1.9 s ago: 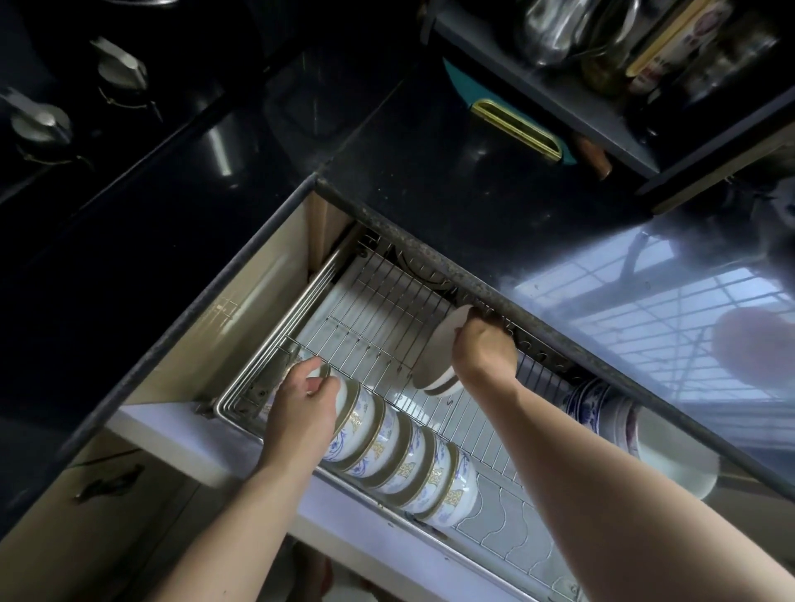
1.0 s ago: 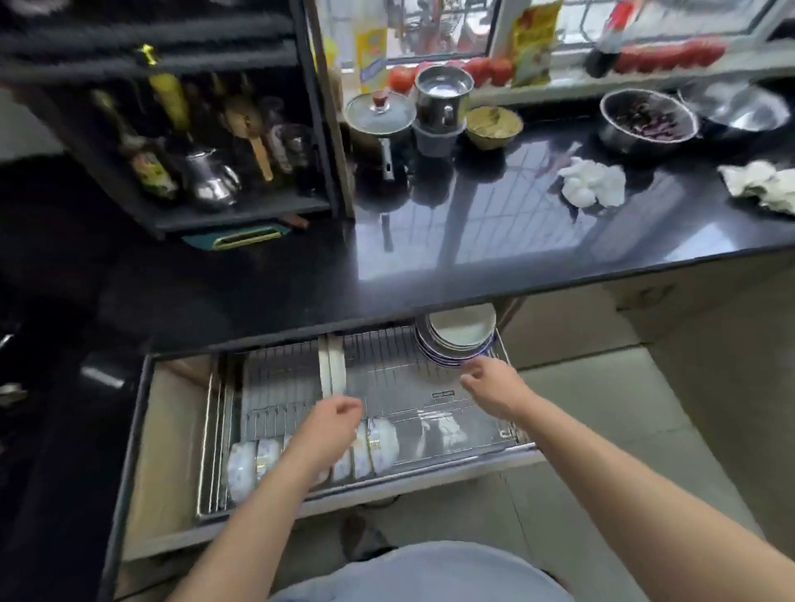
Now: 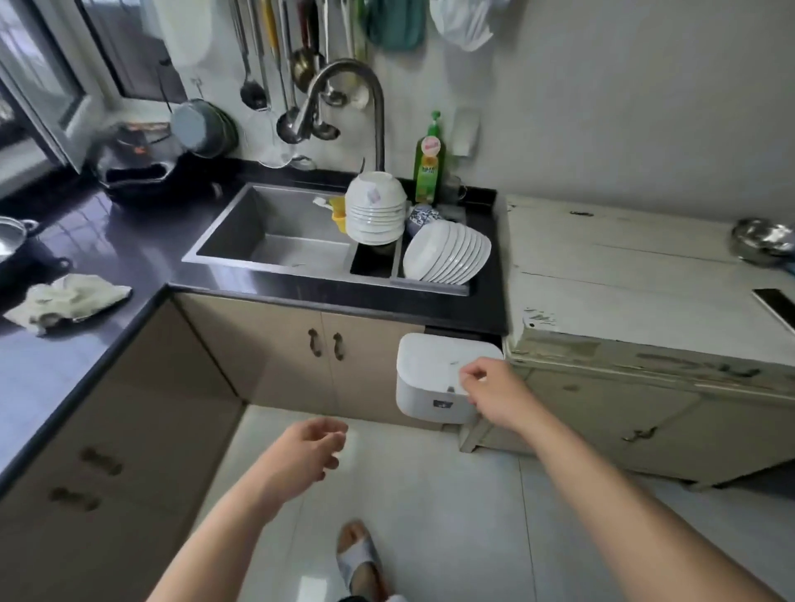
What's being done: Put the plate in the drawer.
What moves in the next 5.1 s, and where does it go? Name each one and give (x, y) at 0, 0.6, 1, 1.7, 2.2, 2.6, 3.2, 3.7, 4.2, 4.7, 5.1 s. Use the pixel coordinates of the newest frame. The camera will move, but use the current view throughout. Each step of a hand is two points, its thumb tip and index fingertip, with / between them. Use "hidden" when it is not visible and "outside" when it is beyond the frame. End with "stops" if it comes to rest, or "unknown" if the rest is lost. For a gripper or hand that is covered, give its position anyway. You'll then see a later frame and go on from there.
plate with tan deer and leaves: (424, 249) (424, 249) (425, 244) (426, 222) (374, 286) (361, 322) (373, 305) (363, 315) (216, 601) hidden hidden
plate with tan deer and leaves: (440, 252) (440, 252) (440, 252) (440, 252) (440, 252) (429, 253) (438, 235) (436, 171) (314, 340) outside hidden
left hand: (340, 437)/(349, 434) (426, 268)/(430, 272) (448, 251)/(428, 245) (448, 218)/(438, 222) (385, 283)/(385, 277) (378, 322)/(374, 321) (390, 300)/(385, 301) (383, 310)/(374, 314) outside unknown
right hand: (464, 378)/(457, 383) (493, 270)/(487, 272) (510, 253)/(503, 251) (495, 255)/(489, 257) (456, 252)/(449, 255) (452, 251)/(432, 242) (462, 239)/(447, 226) (474, 169)/(459, 170) (347, 319)/(338, 329) outside outside

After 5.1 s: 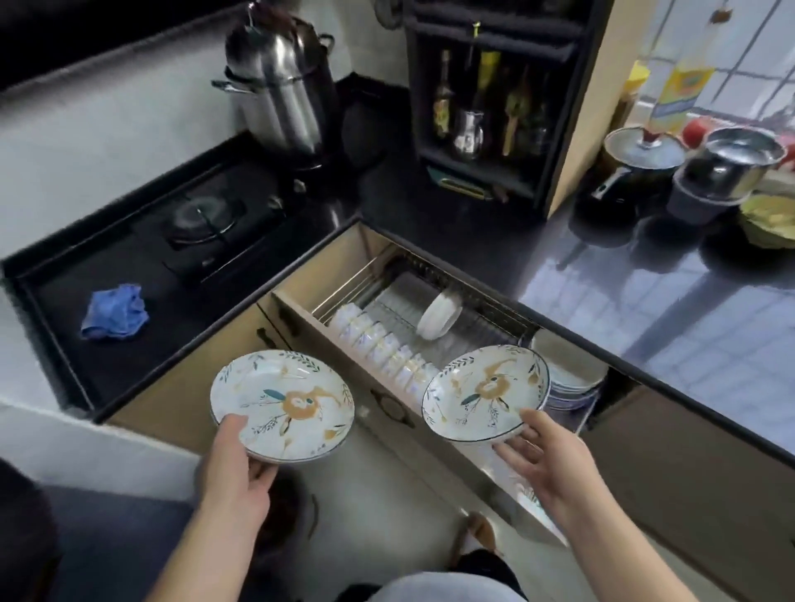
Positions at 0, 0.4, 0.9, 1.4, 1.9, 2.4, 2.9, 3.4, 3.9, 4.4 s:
plate with tan deer and leaves: (282, 405) (284, 308) (298, 211) (295, 211) (290, 211) (289, 217) (288, 217) (316, 238) (347, 240) (355, 249)
plate with tan deer and leaves: (486, 393) (410, 310) (385, 271) (372, 266) (375, 262) (368, 256) (369, 253) (362, 258) stops
left hand: (252, 413)/(251, 405) (256, 313)/(263, 322) (309, 238)/(303, 242) (313, 247)/(309, 255) (314, 253)/(309, 258) (314, 256)/(311, 265) (315, 255)/(311, 265) (317, 259)/(326, 252) (322, 259)/(324, 258) (321, 263)/(325, 265)
right hand: (513, 408)/(504, 409) (428, 315)/(425, 321) (387, 275)/(389, 287) (373, 267)/(377, 277) (377, 262)/(380, 278) (364, 261)/(370, 274) (366, 253)/(374, 267) (391, 289)/(372, 290) (395, 280)/(392, 289) (377, 262)/(385, 279)

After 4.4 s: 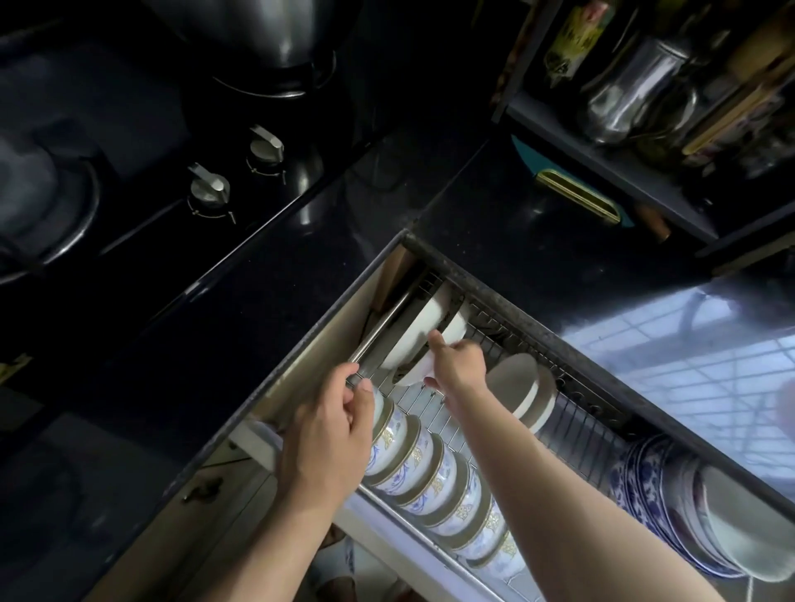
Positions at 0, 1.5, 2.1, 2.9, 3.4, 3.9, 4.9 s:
plate with tan deer and leaves: (437, 344) (421, 334) stops
left hand: (364, 379)/(358, 366) outside unknown
right hand: (431, 327)/(439, 354) outside unknown

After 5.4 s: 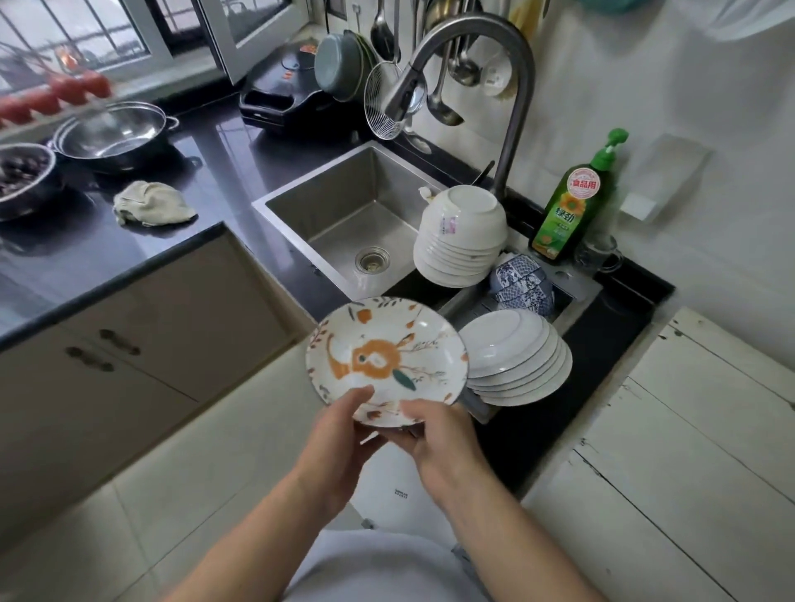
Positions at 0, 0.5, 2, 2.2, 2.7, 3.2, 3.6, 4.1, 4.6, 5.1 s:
plate with orange deer and tulips: (386, 361) (320, 382) (295, 411) (202, 457) outside outside outside outside outside outside
plate with orange deer and tulips: (503, 343) (503, 343) (484, 325) (384, 395) outside outside outside outside outside outside
left hand: (371, 392)/(387, 388) (292, 407)/(306, 390) (262, 434)/(281, 424) (153, 501)/(171, 489) outside outside unknown
right hand: (401, 412)/(403, 375) (424, 445)/(417, 430) (497, 367)/(515, 324) (410, 415)/(412, 389) outside outside outside outside outside outside

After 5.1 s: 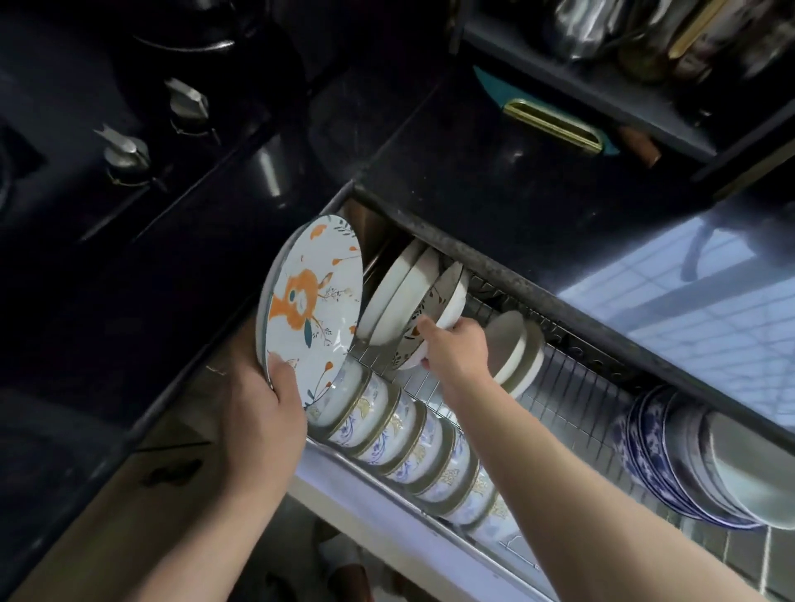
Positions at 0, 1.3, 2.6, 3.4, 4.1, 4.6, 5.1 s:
plate with orange deer and tulips: (311, 310) (336, 356) (423, 305) (428, 314) hidden hidden hidden
plate with orange deer and tulips: (432, 315) (399, 291) (399, 291) (399, 291) hidden hidden hidden
left hand: (274, 357)/(263, 330) (283, 357)/(281, 323) (294, 367)/(303, 347) (331, 387)/(347, 390) unknown
right hand: (417, 311)/(427, 331) (444, 358)/(396, 358) (413, 295)/(422, 311) (527, 474)/(526, 443) unknown

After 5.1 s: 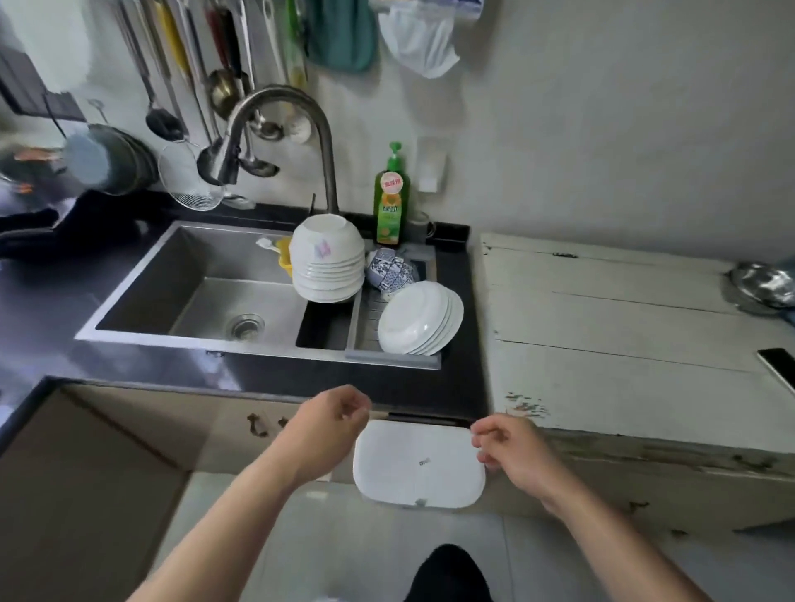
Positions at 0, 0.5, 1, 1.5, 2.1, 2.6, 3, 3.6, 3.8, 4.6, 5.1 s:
plate with orange deer and tulips: (412, 317) (409, 319) (401, 324) (406, 322) (400, 298) (401, 352) (359, 397) (366, 407) (366, 408) (351, 424) (306, 583)
plate with orange deer and tulips: (439, 328) (439, 328) (439, 328) (439, 328) (439, 328) (439, 328) (439, 328) (422, 313) (424, 312) (409, 268) (365, 415)
left hand: (365, 406)/(375, 407) (396, 365)/(402, 360) (400, 381)/(405, 376) (411, 380)/(413, 376) (418, 389)/(420, 384) (422, 352)/(425, 345) (393, 409)/(374, 403) (398, 418)/(382, 418) (397, 418)/(382, 418) (387, 435)/(370, 433) outside/(333, 588)
right hand: (485, 438)/(470, 436) (452, 320)/(424, 311) (444, 306)/(426, 305) (447, 300)/(431, 301) (446, 274)/(438, 275) (452, 350)/(435, 332) (461, 401)/(445, 400) (454, 314)/(432, 306) (454, 311)/(439, 306) (434, 272)/(425, 252) (396, 377)/(378, 383)

